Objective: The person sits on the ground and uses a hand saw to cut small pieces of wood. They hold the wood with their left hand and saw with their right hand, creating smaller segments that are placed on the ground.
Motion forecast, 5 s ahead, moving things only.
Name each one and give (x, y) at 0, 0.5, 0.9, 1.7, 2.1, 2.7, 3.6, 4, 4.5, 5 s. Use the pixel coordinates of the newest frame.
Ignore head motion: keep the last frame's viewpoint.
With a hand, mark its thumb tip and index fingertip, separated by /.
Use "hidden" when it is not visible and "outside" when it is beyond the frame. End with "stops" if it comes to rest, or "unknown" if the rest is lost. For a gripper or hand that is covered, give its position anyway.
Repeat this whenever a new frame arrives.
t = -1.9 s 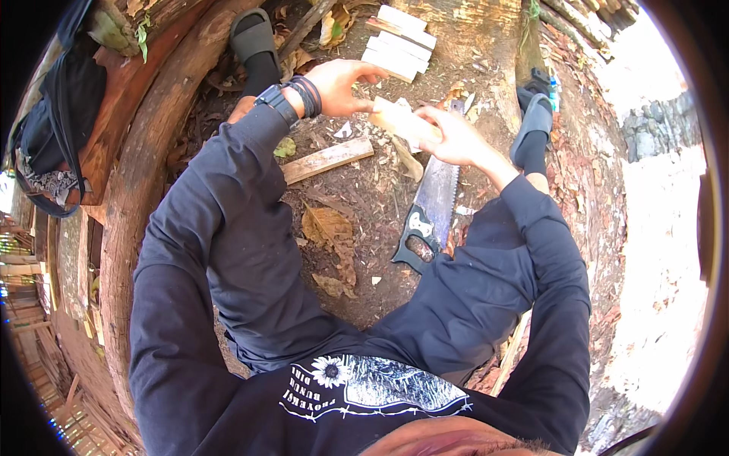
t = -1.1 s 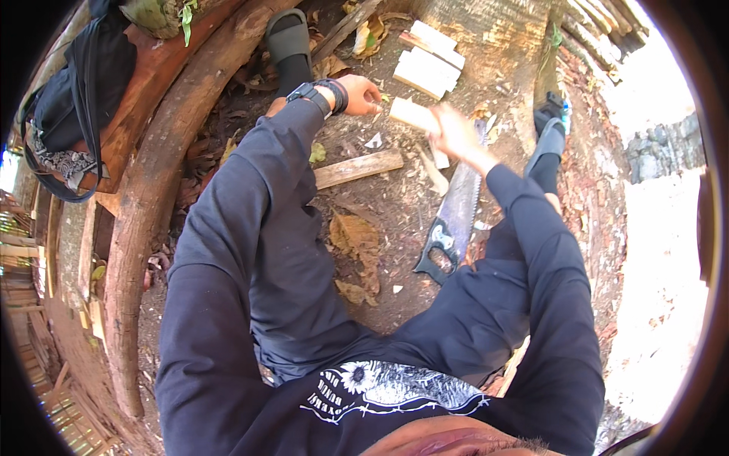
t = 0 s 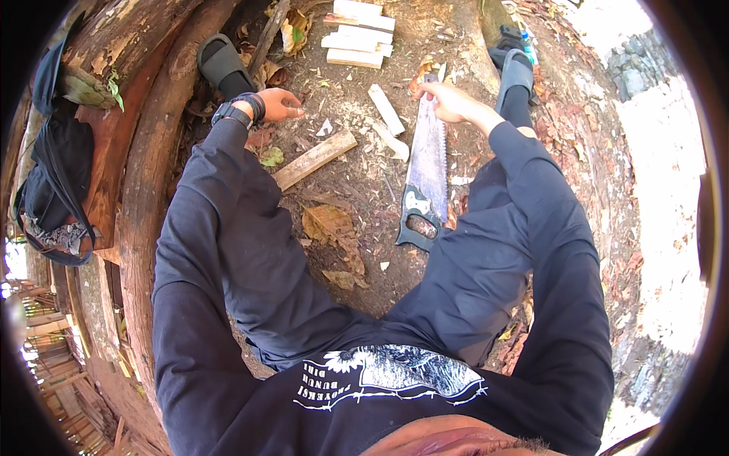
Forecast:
long wooden plank: (314, 161) (314, 161) (314, 161) (314, 161) (314, 161) (314, 161) (314, 161) (317, 156) (343, 106) (344, 128)
short pale wood block: (350, 43) (350, 43) (350, 43) (350, 43) (344, 38) (363, 102) (369, 109) (374, 111) (381, 124) (381, 124)
left hand: (302, 113)/(296, 105) (301, 111)/(295, 104) (300, 115)/(296, 108) (299, 126)/(294, 116) (289, 136)/(285, 128) (292, 130)/(286, 122) (297, 151)/(294, 138) (316, 177)/(304, 150) (353, 123)/(341, 95) (360, 124)/(352, 99)
right hand: (428, 105)/(423, 99) (386, 129)/(395, 117) (389, 130)/(399, 116) (389, 61)/(386, 40) (368, 47)/(367, 35) (380, 127)/(386, 120) (380, 131)/(387, 118) (385, 126)/(403, 110) (414, 123)/(424, 117) (451, 140)/(458, 136)

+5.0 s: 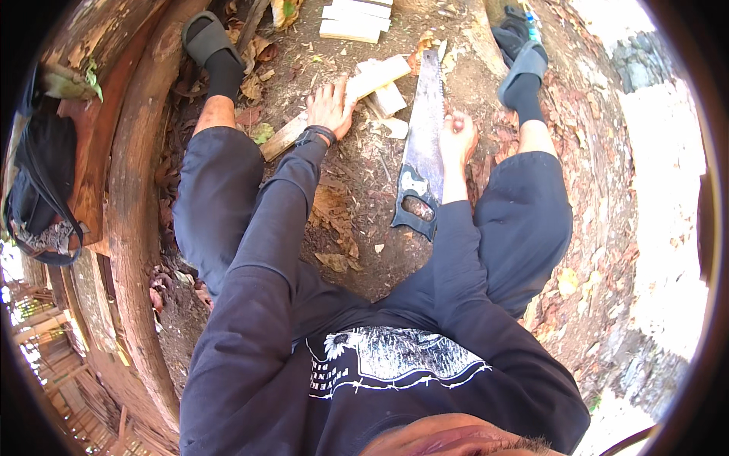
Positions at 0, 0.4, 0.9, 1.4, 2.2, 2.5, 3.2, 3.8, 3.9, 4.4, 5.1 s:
hand saw with black handle: (424, 148) (416, 144) (417, 147) (415, 148) (447, 130) (373, 123) (367, 140) (396, 194) (394, 195) (361, 144) (369, 155)
left hand: (353, 101)/(344, 75) (330, 92)/(324, 97) (331, 90)/(327, 98) (331, 90)/(327, 100) (335, 89)/(334, 99) (334, 86)/(333, 97) (333, 88)/(331, 101) stops
right hand: (449, 118)/(456, 115) (400, 208)/(411, 190) (390, 230)/(406, 205) (390, 231)/(403, 206) (477, 206)/(477, 213) (416, 178)/(422, 185) (396, 190)/(404, 198) (425, 250)/(432, 255) (425, 248)/(433, 257) (395, 193)/(404, 202) (402, 209)/(410, 216)

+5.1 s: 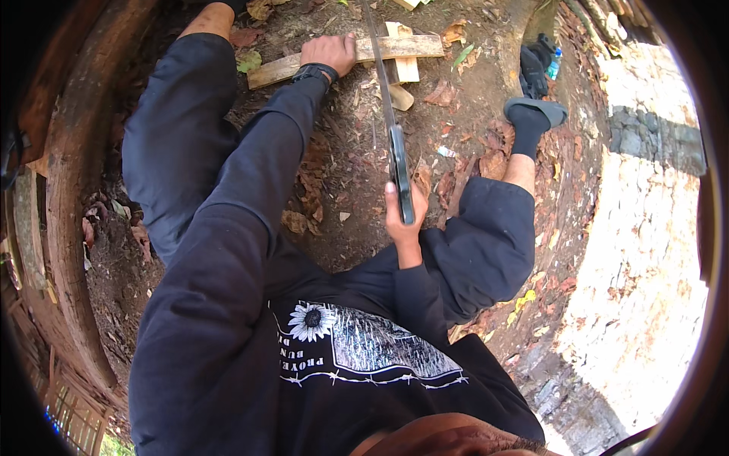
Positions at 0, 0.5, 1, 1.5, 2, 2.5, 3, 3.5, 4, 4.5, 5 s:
hand saw with black handle: (391, 120) (392, 96) (393, 104) (399, 165) (398, 152) (385, 61) (394, 125) (401, 173) (389, 106) (389, 95) (403, 188)
right hand: (389, 185)/(393, 194) (389, 156)/(395, 170) (389, 165)/(394, 176) (395, 231)/(400, 238) (393, 216)/(400, 226) (384, 121)/(387, 132) (393, 192)/(397, 199) (396, 234)/(402, 246) (384, 171)/(390, 183) (388, 155)/(392, 167) (401, 249)/(405, 257)

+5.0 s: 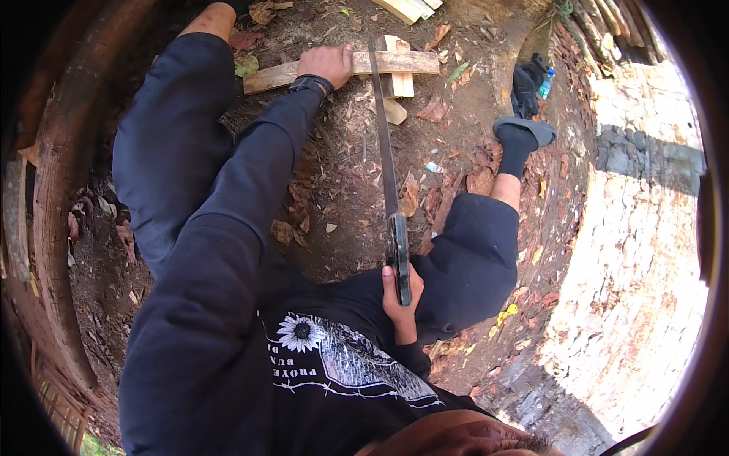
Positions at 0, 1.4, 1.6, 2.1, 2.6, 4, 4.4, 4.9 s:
hand saw with black handle: (391, 203) (388, 188) (385, 150) (391, 192) (380, 112) (379, 117) (386, 126) (400, 201)
right hand: (387, 264)/(390, 271) (380, 249)/(386, 258) (375, 214)/(381, 223) (386, 252)/(392, 261) (372, 179)/(377, 189) (373, 184)/(380, 194) (387, 192)/(389, 197) (398, 259)/(403, 267)

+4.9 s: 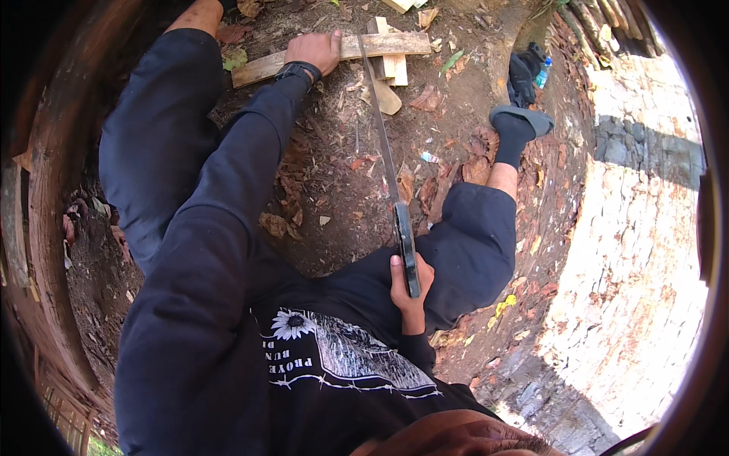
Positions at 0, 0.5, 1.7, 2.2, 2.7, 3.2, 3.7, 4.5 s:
hand saw with black handle: (394, 192) (379, 143) (373, 95) (389, 174) (372, 128) (375, 91) (378, 99) (373, 100)
right hand: (393, 251)/(398, 259) (375, 215)/(382, 224) (369, 160)/(371, 171) (391, 240)/(393, 246) (365, 194)/(370, 200) (372, 159)/(372, 164) (374, 168)/(374, 172) (365, 170)/(368, 174)

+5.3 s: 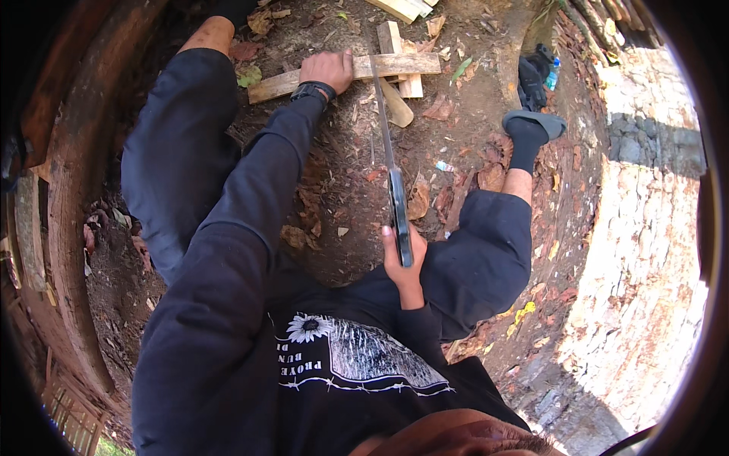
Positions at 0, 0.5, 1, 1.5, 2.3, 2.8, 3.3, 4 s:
hand saw with black handle: (391, 162) (418, 168) (420, 156) (533, 160) (528, 171) (513, 164) (500, 159) (475, 148)
long wooden plank: (343, 70) (347, 46) (332, 60) (381, 32) (379, 40) (368, 35) (349, 50) (346, 60)
left hand: (351, 51)/(339, 67) (340, 31)/(332, 45) (334, 43)/(326, 53) (403, 46)/(372, 21) (388, 61)/(375, 36) (385, 59)/(357, 32) (367, 60)/(351, 46) (364, 70)/(347, 51)
right hand: (388, 226)/(393, 235) (425, 238)/(438, 258) (433, 236)/(446, 258) (520, 236)/(515, 235) (517, 236)/(513, 232) (505, 234)/(500, 234) (496, 231)/(491, 232) (469, 227)/(466, 227)

